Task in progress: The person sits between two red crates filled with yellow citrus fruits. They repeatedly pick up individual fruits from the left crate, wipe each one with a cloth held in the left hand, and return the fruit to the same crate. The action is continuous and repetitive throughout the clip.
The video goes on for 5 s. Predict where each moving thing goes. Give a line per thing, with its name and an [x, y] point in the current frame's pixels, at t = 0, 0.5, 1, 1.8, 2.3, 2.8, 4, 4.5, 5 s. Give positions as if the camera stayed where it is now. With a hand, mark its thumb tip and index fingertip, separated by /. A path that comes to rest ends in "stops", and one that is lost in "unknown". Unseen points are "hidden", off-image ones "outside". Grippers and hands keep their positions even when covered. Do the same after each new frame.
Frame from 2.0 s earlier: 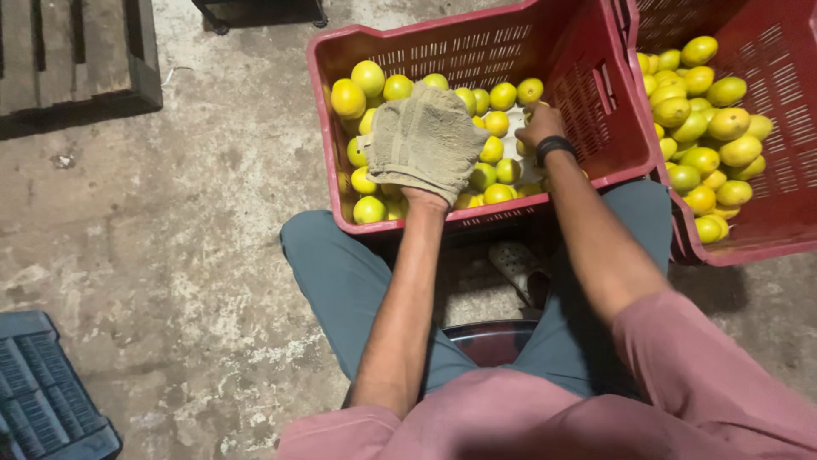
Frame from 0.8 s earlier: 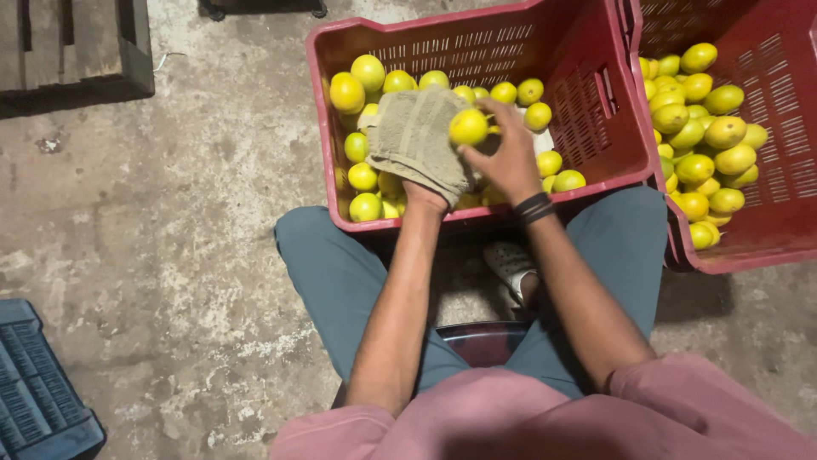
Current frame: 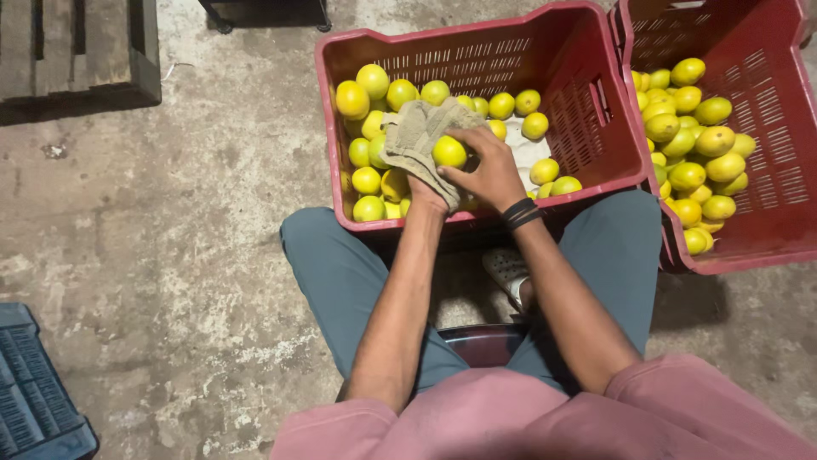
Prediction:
greenish-yellow citrus fruit: [449, 152] [453, 137] [451, 160] [449, 137] [444, 161] [444, 135] [440, 167] [446, 169] [452, 141]
left hand: [416, 133]/[444, 115] [412, 131]/[440, 111] [409, 136]/[445, 120] [409, 137]/[442, 118] [408, 142]/[439, 126] [408, 132]/[443, 112] [408, 142]/[443, 130] [403, 144]/[438, 125] [407, 136]/[437, 115]
right hand: [443, 169]/[451, 133] [456, 136]/[461, 112] [452, 151]/[451, 143] [448, 139]/[463, 114] [439, 160]/[453, 160] [445, 157]/[449, 117] [447, 157]/[446, 156] [444, 182]/[456, 145] [450, 160]/[461, 122]

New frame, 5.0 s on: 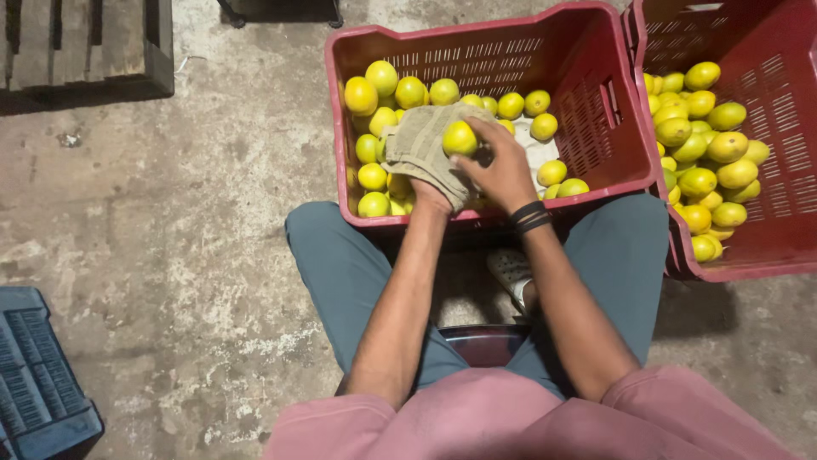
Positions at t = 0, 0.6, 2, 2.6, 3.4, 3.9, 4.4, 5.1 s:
beige cloth: [424, 148] [429, 147] [441, 147] [429, 145] [434, 147] [432, 146] [424, 143] [420, 146]
greenish-yellow citrus fruit: [460, 139] [461, 159] hidden hidden hidden hidden hidden hidden
deep yellow citrus fruit: hidden hidden hidden hidden hidden [495, 115] [446, 166] [446, 168]
left hand: [414, 133]/[445, 112] [421, 135]/[453, 117] [408, 143]/[442, 120] [402, 144]/[428, 118] [406, 145]/[435, 122] [408, 136]/[440, 114] [407, 141]/[437, 122] [405, 145]/[438, 125]
right hand: [456, 158]/[468, 120] [465, 140]/[473, 140] [514, 113]/[509, 106] [475, 182]/[474, 165] [487, 161]/[488, 150] [482, 140]/[509, 98] [446, 171]/[451, 148] [451, 173]/[455, 149]

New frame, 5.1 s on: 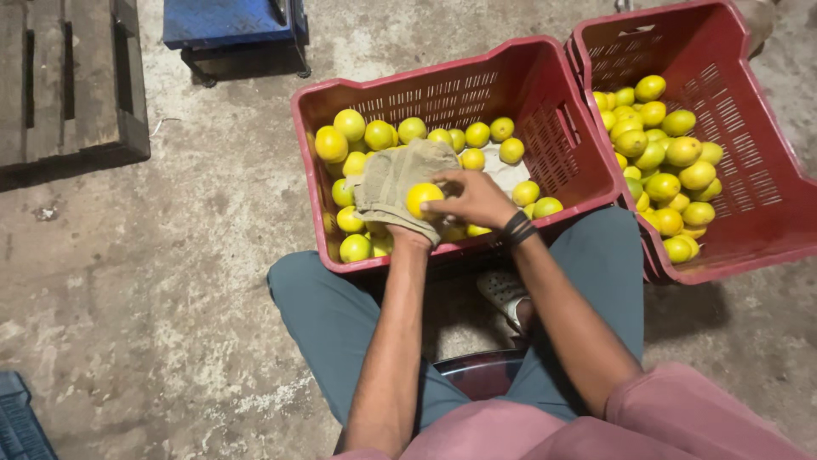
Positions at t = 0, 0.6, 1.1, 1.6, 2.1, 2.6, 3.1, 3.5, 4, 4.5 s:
deep yellow citrus fruit: [425, 201] [416, 165] [428, 175] [428, 181] [430, 177] [427, 183] [428, 186] [418, 185] [425, 185] [418, 179]
left hand: [384, 182]/[414, 160] [389, 170]/[415, 155] [386, 170]/[417, 149] [387, 172]/[414, 152] [389, 174]/[417, 152] [387, 172]/[414, 150] [387, 174]/[411, 152] [384, 173]/[413, 152] [393, 168]/[422, 155] [385, 172]/[412, 153]
right hand: [429, 206]/[431, 182] [413, 192]/[421, 151] [435, 176]/[437, 154] [422, 200]/[436, 162] [434, 201]/[443, 165] [430, 209]/[432, 172] [432, 205]/[440, 164] [433, 187]/[440, 186] [433, 194]/[435, 170] [426, 204]/[425, 167]

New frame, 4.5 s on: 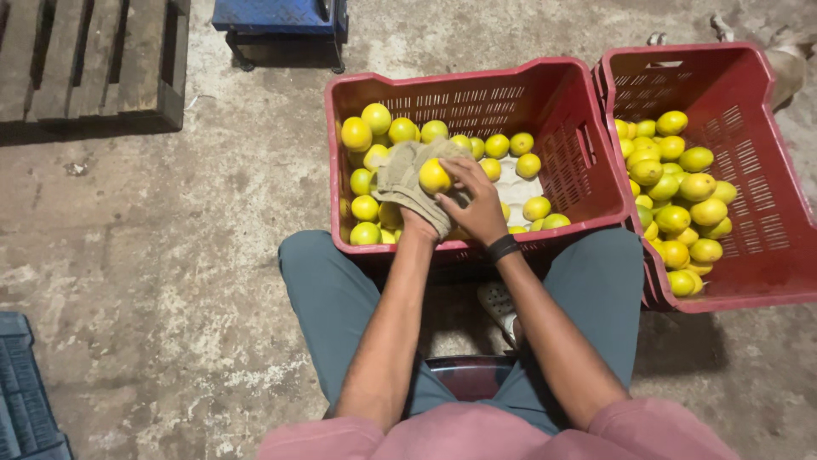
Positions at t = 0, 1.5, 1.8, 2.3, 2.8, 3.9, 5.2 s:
deep yellow citrus fruit: [435, 175] [439, 188] [445, 201] [439, 188] [438, 174] [446, 193] [661, 205]
right hand: [440, 198]/[445, 162] [439, 203]/[447, 169] [462, 176]/[452, 190] [446, 196]/[455, 175] [452, 189]/[451, 156] [463, 177]/[468, 194] [483, 190]/[494, 187]

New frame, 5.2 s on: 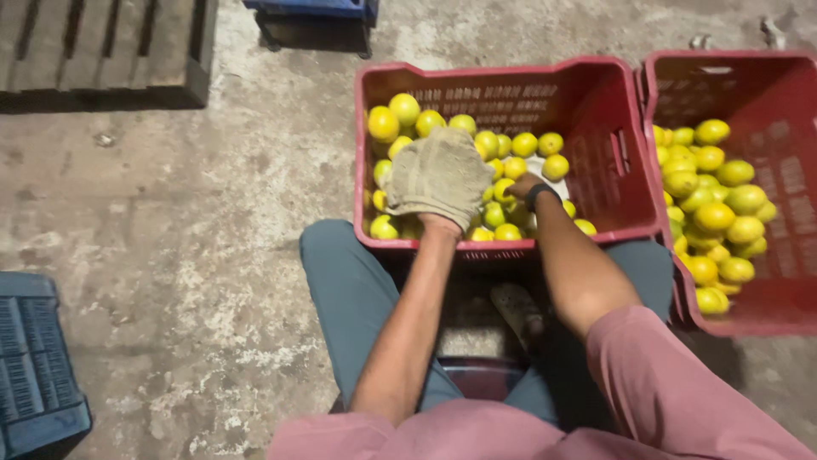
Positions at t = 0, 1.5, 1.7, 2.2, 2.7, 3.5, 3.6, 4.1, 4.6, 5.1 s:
yellow citrus fruit: hidden [459, 195] [465, 185] [463, 199] [471, 174] [470, 176] [470, 183] [472, 175] [451, 196] [463, 184]
left hand: [419, 174]/[440, 149] [426, 171]/[452, 156] [436, 167]/[460, 156] [431, 169]/[468, 167] [425, 167]/[453, 149] [419, 169]/[448, 153] [420, 171]/[448, 154] [426, 161]/[450, 143] [438, 169]/[457, 153] [417, 168]/[437, 152]
right hand: [501, 194]/[512, 191] [458, 209]/[458, 179] [470, 178]/[477, 169] [465, 200]/[473, 187] [471, 194]/[474, 158] [464, 195]/[480, 159] [459, 196]/[476, 167] [475, 159]/[483, 149] [449, 183]/[468, 194] [450, 203]/[459, 164]

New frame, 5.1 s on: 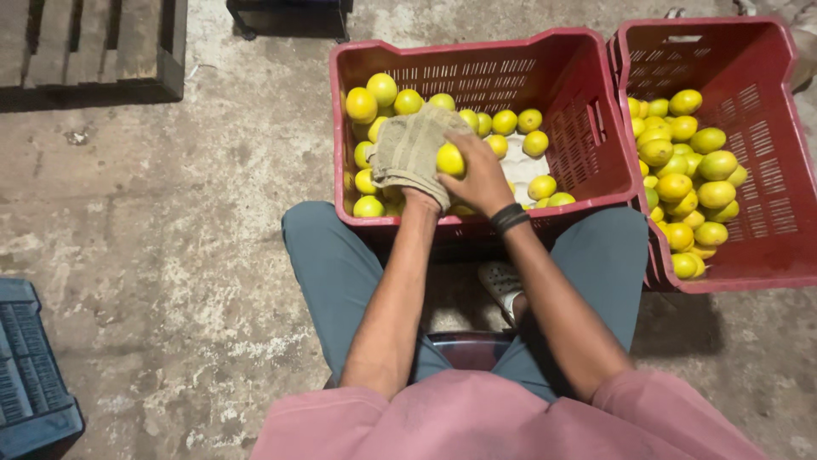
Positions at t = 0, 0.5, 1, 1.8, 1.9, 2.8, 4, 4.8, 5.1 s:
beige cloth: [414, 151] [414, 154] [414, 148] [414, 152] [412, 151] [412, 149] [414, 148] [437, 159] [440, 157]
yellow citrus fruit: [451, 160] [444, 149] [440, 169] [440, 166] [440, 162] [436, 164] [441, 165] [502, 172] [689, 126]
left hand: [405, 147]/[424, 129] [425, 143]/[449, 128] [410, 145]/[438, 130] [409, 145]/[443, 134] [408, 145]/[439, 131] [405, 142]/[441, 138] [411, 151]/[435, 137] [415, 147]/[445, 129] [412, 148]/[443, 131]
right hand: [438, 177]/[446, 137] [446, 139]/[450, 128] [438, 162]/[447, 159] [441, 178]/[452, 149] [442, 177]/[453, 148] [439, 163]/[447, 157] [431, 168]/[438, 148] [502, 192]/[509, 159] [654, 142]/[714, 110]

